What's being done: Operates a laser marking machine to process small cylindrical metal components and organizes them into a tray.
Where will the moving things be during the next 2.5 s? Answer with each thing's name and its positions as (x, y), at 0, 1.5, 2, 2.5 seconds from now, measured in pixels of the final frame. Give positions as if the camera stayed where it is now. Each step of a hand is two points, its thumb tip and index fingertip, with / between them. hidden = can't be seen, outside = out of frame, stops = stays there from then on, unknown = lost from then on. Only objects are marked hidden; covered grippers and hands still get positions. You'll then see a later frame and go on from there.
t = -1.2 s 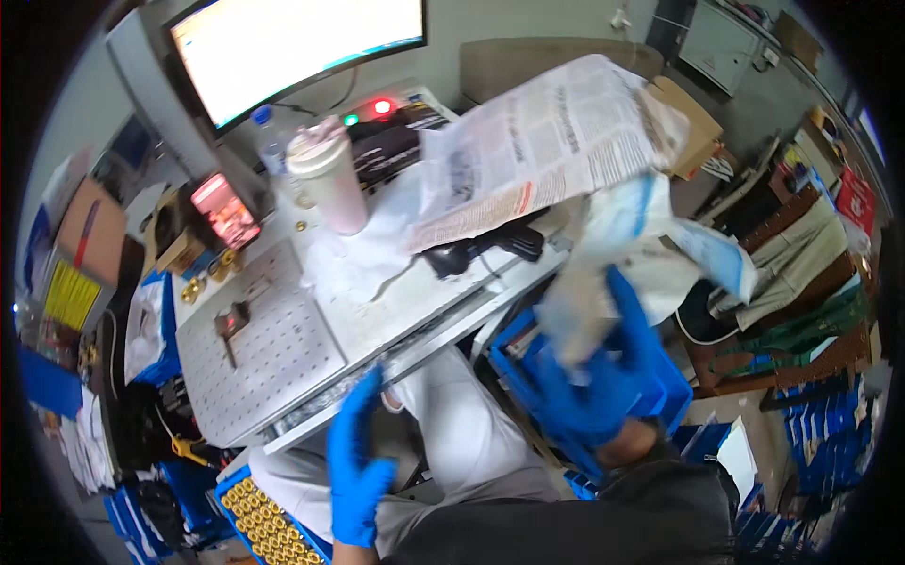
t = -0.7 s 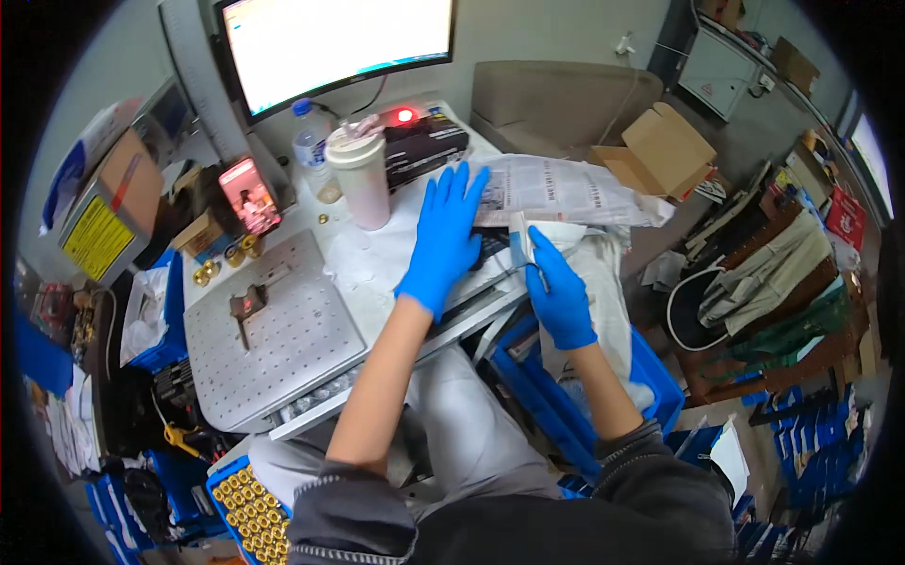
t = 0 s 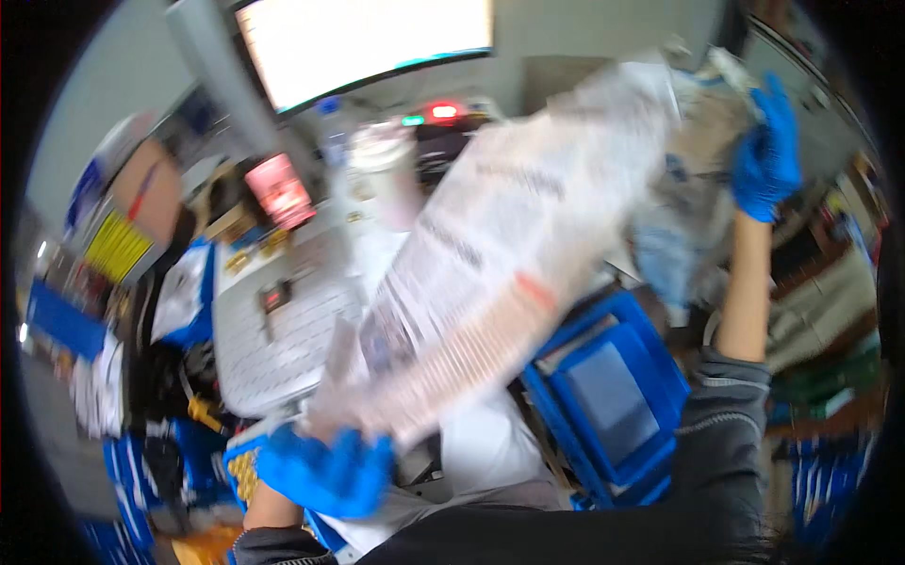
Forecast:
printed newspaper sheet: (488, 254) (258, 528) (246, 532) (256, 523)
crumpled off-white paper sheet with blue print: (686, 191) (236, 536) stops
left hand: (315, 386)/(298, 376) (351, 555)/(333, 536) (283, 535)/(269, 532) (299, 526)/(278, 539)
right hand: (767, 127)/(764, 91) (282, 523)/(262, 518) (269, 485)/(246, 473) (253, 457)/(239, 439)

